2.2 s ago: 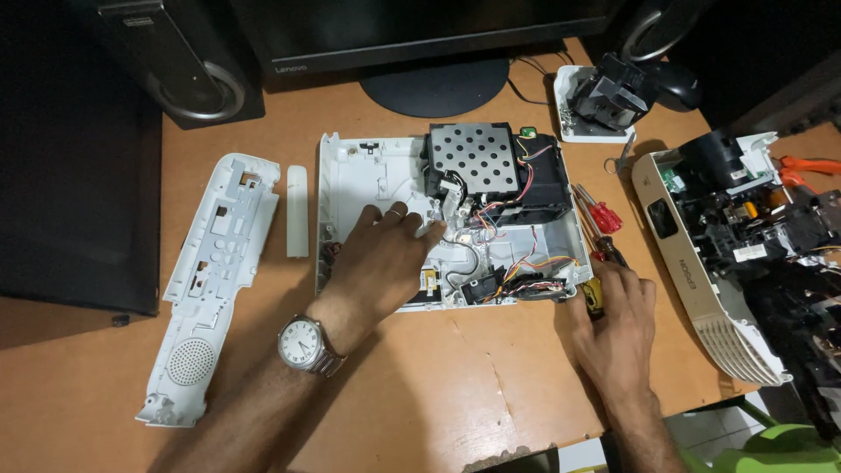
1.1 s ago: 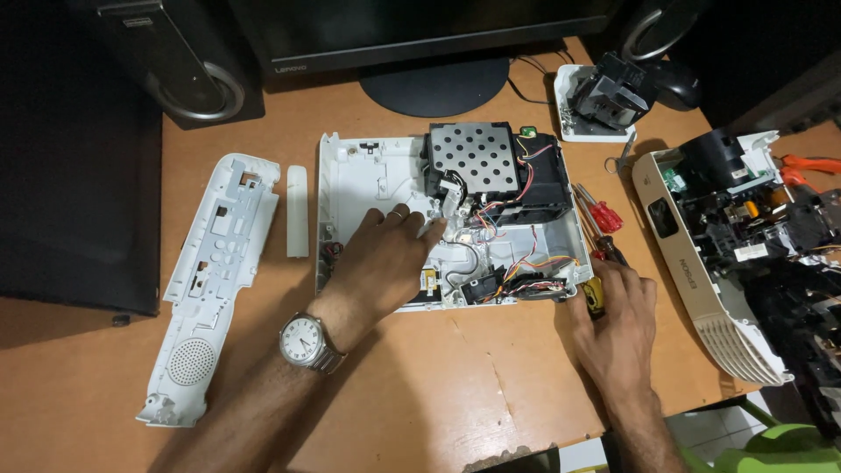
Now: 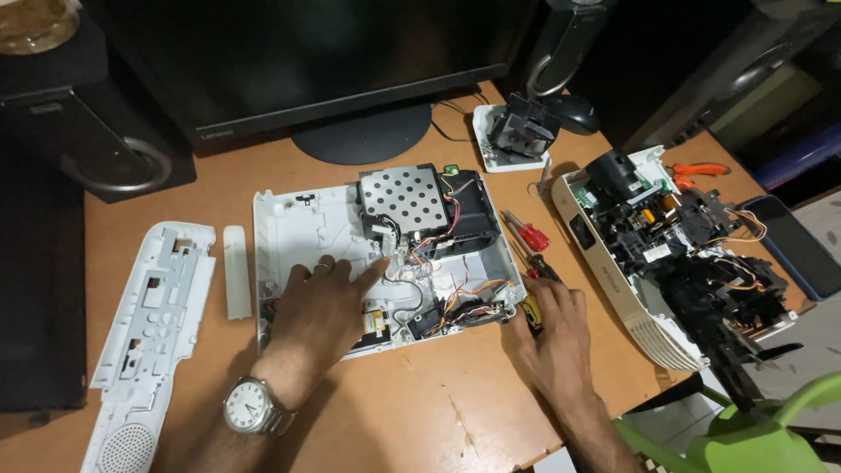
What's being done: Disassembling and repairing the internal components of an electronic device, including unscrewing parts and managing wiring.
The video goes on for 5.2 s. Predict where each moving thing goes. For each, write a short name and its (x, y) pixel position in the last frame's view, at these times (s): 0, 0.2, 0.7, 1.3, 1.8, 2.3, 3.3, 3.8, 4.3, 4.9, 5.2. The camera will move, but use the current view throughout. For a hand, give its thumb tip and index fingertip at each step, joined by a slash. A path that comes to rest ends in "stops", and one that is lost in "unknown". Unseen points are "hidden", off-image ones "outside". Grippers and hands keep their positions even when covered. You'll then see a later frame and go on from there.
left hand: (340, 303)/(383, 259) (344, 305)/(382, 259) (345, 306)/(387, 270) (339, 309)/(383, 271) (338, 311)/(397, 270) (341, 309)/(397, 275) (362, 302)/(392, 275) (353, 305)/(398, 255) (348, 318)/(396, 288) (355, 305)/(384, 286) (354, 299)/(383, 286)
right hand: (517, 309)/(522, 280) (517, 309)/(522, 282) (516, 311)/(522, 281) (514, 311)/(523, 283) (515, 310)/(522, 283) (513, 310)/(522, 284) (522, 314)/(524, 279) (530, 305)/(527, 281) (550, 296)/(551, 277) (433, 316)/(421, 299) (421, 308)/(422, 298)

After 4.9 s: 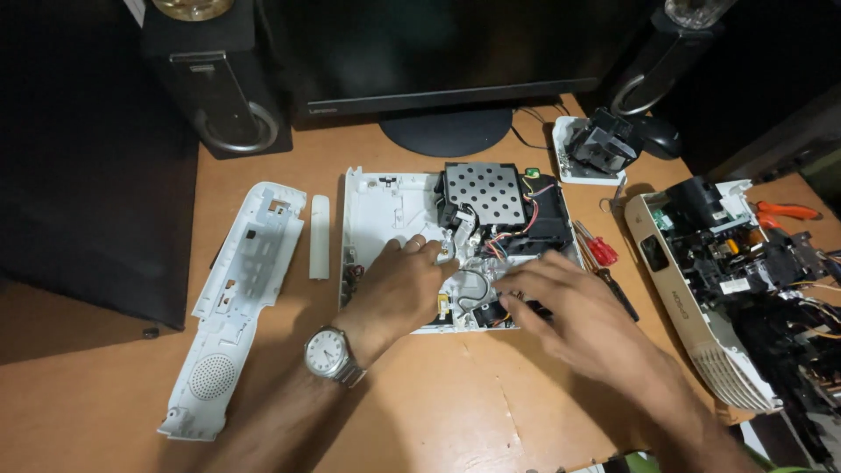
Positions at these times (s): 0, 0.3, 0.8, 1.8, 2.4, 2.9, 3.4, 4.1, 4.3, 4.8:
left hand: (424, 286)/(452, 274) (425, 280)/(451, 273) (430, 287)/(456, 280) (434, 287)/(460, 284) (431, 285)/(454, 287) (423, 277)/(449, 281) (418, 279)/(447, 272) (419, 275)/(451, 258) (421, 280)/(456, 252) (427, 279)/(448, 268)
right hand: (508, 306)/(495, 289) (494, 298)/(492, 289) (494, 282)/(485, 285) (493, 286)/(482, 287) (494, 279)/(484, 280) (490, 282)/(482, 279) (489, 283)/(478, 282) (511, 274)/(502, 282) (591, 221)/(591, 250) (634, 194)/(620, 202)

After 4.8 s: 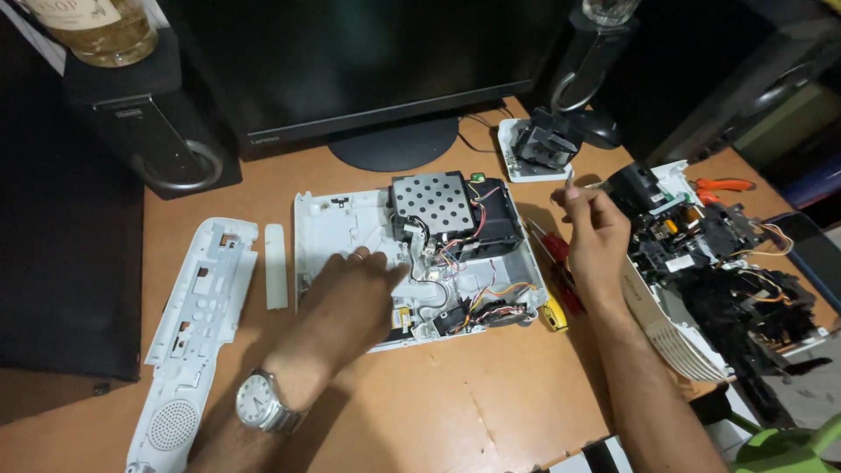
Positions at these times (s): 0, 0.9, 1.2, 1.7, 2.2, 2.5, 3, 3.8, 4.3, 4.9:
left hand: (381, 295)/(403, 280) (449, 331)/(441, 324) (458, 319)/(440, 320) unknown
right hand: (569, 188)/(559, 197) (527, 215)/(523, 224) (531, 213)/(526, 221) (534, 212)/(528, 221) (534, 211)/(529, 217) (527, 217)/(522, 208) (526, 220)/(522, 215) (521, 222)/(519, 220) stops

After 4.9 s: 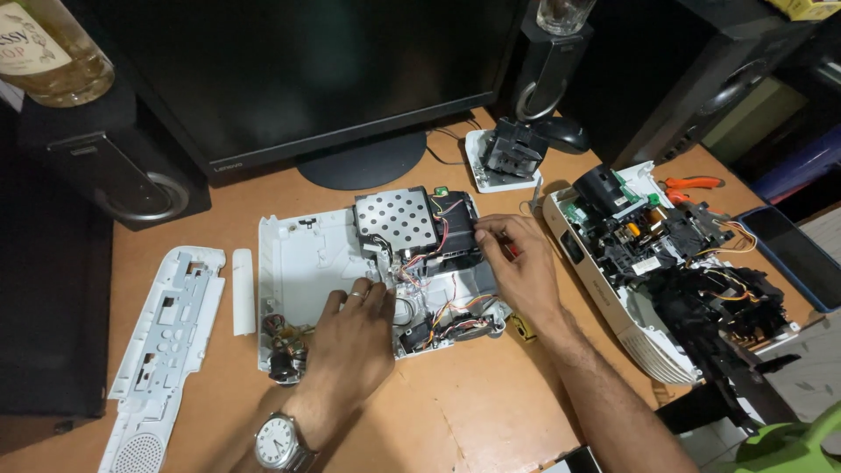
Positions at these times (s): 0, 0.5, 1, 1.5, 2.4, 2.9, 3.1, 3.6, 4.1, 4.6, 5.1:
left hand: (377, 328)/(388, 301) (377, 326)/(387, 307) (370, 330)/(387, 302) (355, 330)/(369, 324) (332, 330)/(342, 335) (359, 344)/(365, 351) (356, 355)/(361, 349) (347, 328)/(346, 326) (300, 344)/(302, 338) (364, 365)/(353, 357) (363, 355)/(354, 360)
right hand: (480, 233)/(475, 232) (480, 234)/(475, 232) (476, 234)/(473, 230) (475, 233)/(473, 232) (482, 228)/(481, 216) (480, 230)/(479, 223) (497, 221)/(494, 239) (523, 208)/(524, 218) (388, 340)/(391, 334) (389, 314)/(392, 315) (395, 308)/(399, 315)

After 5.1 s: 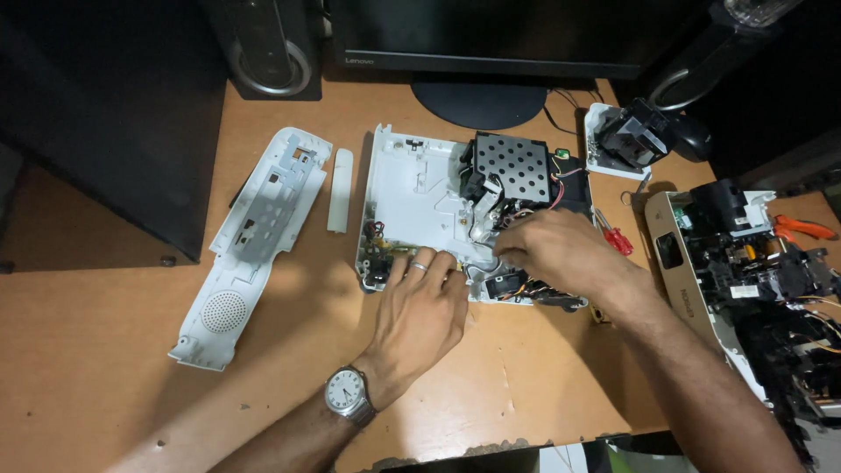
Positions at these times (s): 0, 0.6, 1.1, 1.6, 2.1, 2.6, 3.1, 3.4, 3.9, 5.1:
black and white wire pair: (490, 252) (478, 257) (472, 252) (467, 253) (468, 249) (474, 253) (494, 251) stops
left hand: (465, 289)/(455, 291) (464, 270)/(457, 272) (474, 278)/(466, 283) (473, 284)/(469, 285) (470, 296)/(476, 285) (476, 287)/(474, 256) (471, 283)/(465, 263) (472, 269)/(466, 260) (451, 271)/(463, 267) (465, 262)/(481, 242)
right hand: (502, 255)/(501, 263) (484, 267)/(483, 263) (480, 258)/(481, 260) (476, 250)/(468, 254) (476, 256)/(477, 253) (488, 256)/(481, 259) (522, 254)/(508, 258) (519, 254)/(501, 261) (523, 255)/(501, 260) (521, 261)/(506, 268)

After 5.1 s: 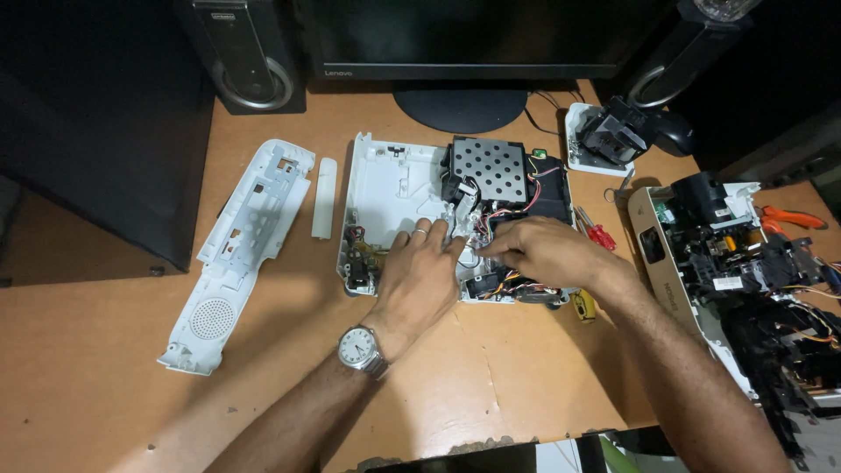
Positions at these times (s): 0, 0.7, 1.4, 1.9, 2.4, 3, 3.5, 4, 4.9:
right hand: (498, 258)/(485, 266) (491, 259)/(484, 262) (500, 264)/(487, 271) (512, 262)/(486, 264) (515, 263)/(489, 265) (515, 266)/(493, 269) (513, 266)/(493, 272) (514, 265)/(490, 267) (500, 254)/(497, 254)

